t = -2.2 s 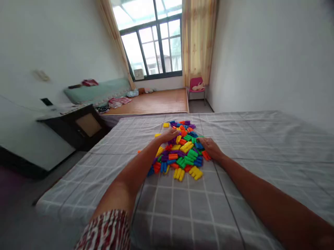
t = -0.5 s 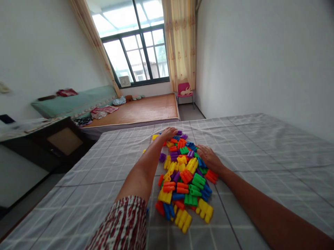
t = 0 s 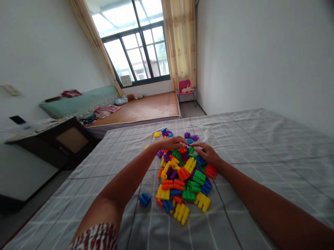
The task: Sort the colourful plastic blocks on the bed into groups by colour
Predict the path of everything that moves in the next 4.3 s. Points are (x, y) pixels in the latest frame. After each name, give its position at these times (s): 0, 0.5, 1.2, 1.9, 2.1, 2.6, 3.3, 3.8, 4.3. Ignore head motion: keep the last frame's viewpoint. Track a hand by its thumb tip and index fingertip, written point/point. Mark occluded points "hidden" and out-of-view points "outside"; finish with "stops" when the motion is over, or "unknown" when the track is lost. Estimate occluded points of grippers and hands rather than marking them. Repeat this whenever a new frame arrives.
pile of colourful plastic blocks: (183, 177) (181, 173) (180, 170) (176, 168) (173, 164) (169, 165) (169, 164) (169, 164) (167, 162)
left hand: (184, 145)/(185, 147) (169, 134)/(170, 137) (204, 225)/(215, 212) (188, 206)/(195, 197) (171, 184)/(178, 178) (197, 192)/(203, 188) (144, 155)/(146, 158) (149, 140)/(152, 139) (145, 153)/(149, 150)
right hand: (195, 148)/(190, 146) (195, 146)/(190, 147) (195, 143)/(187, 146) (210, 177)/(191, 156) (194, 166)/(185, 151) (199, 149)/(197, 146) (198, 150)/(196, 150) (200, 148)/(199, 147) (191, 160)/(190, 153)

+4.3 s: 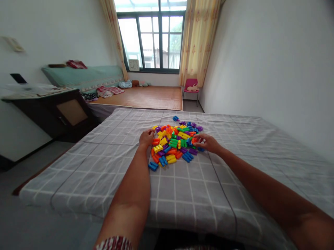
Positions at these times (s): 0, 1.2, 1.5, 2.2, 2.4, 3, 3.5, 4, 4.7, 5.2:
orange plastic block: (196, 141) (216, 132) (215, 132) (219, 132) stops
orange plastic block: hidden (197, 138) (197, 138) (197, 138) (197, 138) (197, 138) (197, 138) (197, 138) (205, 134) (226, 134)
right hand: (195, 144)/(194, 139) (218, 131)/(214, 127) (217, 130)/(217, 126) (218, 133)/(216, 128) (218, 134)/(217, 128) (219, 135)/(219, 131) (218, 133)/(219, 129) (216, 134)/(218, 130) (204, 133)/(204, 131) (231, 131)/(231, 128)

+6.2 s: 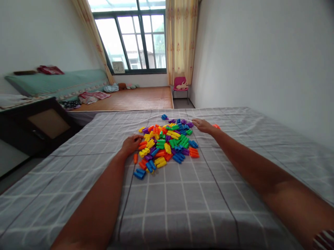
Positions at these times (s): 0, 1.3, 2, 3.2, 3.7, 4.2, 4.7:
orange three-tube plastic block: (194, 153) (194, 153) (194, 153) (194, 153) (194, 153) (194, 153) (203, 129)
yellow plastic block: (174, 135) (178, 140) (178, 135) (185, 135) (195, 130) (188, 137) (188, 137)
left hand: (141, 139)/(144, 138) (141, 137)/(143, 137) (142, 132)/(144, 131) (139, 131)/(141, 131) (131, 136)/(132, 135) (134, 137)/(134, 137) (135, 138)/(135, 138)
right hand: (193, 123)/(191, 121) (179, 141)/(176, 139) (178, 142)/(176, 134) (182, 138)/(180, 133) (195, 134)/(193, 130) (188, 147)/(188, 144) (205, 133)/(201, 132)

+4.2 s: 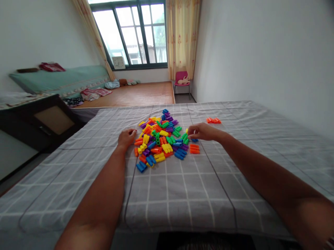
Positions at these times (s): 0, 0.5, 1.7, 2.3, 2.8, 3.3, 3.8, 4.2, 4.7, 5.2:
orange three-tube plastic block: (195, 149) (204, 122) (212, 125) stops
yellow plastic block: (187, 131) (187, 131) (187, 131) (187, 131) (187, 131) (187, 131) (188, 130) (186, 132) (209, 132) (212, 131)
right hand: (189, 140)/(189, 137) (206, 127)/(202, 126) (223, 119)/(221, 118) (216, 118)/(212, 115) (181, 147)/(176, 144) (184, 138)/(182, 139) (192, 131)/(188, 127) (187, 136)/(184, 130) (211, 133)/(208, 129) (215, 134)/(211, 129)

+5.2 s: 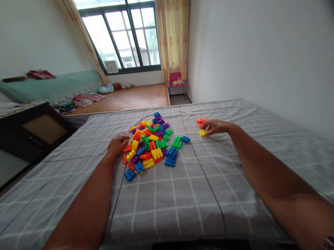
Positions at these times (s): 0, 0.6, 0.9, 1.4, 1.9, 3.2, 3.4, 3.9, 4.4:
yellow plastic block: (153, 138) (153, 138) (153, 138) (177, 125) (214, 131) (211, 133) stops
blue plastic block: (173, 152) (173, 152) (173, 152) (173, 152) (173, 152) (173, 152) (173, 152) (173, 152) (171, 141)
right hand: (205, 136)/(202, 131) (176, 141)/(171, 140) (155, 142)/(149, 139) (178, 130)/(174, 125) (216, 136)/(212, 129) (152, 139)/(149, 140) (162, 137)/(158, 136) (172, 160)/(165, 152) (167, 147)/(165, 141)

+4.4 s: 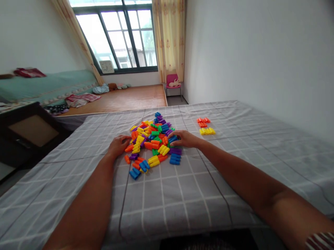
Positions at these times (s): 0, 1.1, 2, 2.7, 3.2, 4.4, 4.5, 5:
blue plastic block: (174, 140) (226, 123) (224, 118) (219, 118) stops
blue plastic block: hidden (165, 128) (165, 128) (165, 128) (165, 128) (165, 128) (165, 128) (204, 110)
right hand: (171, 145)/(169, 140) (225, 126)/(224, 122) (223, 121)/(223, 119) (217, 121)/(219, 117) (220, 120)/(221, 117) (167, 126)/(163, 123) (166, 127)/(163, 124) (204, 106)/(204, 107)

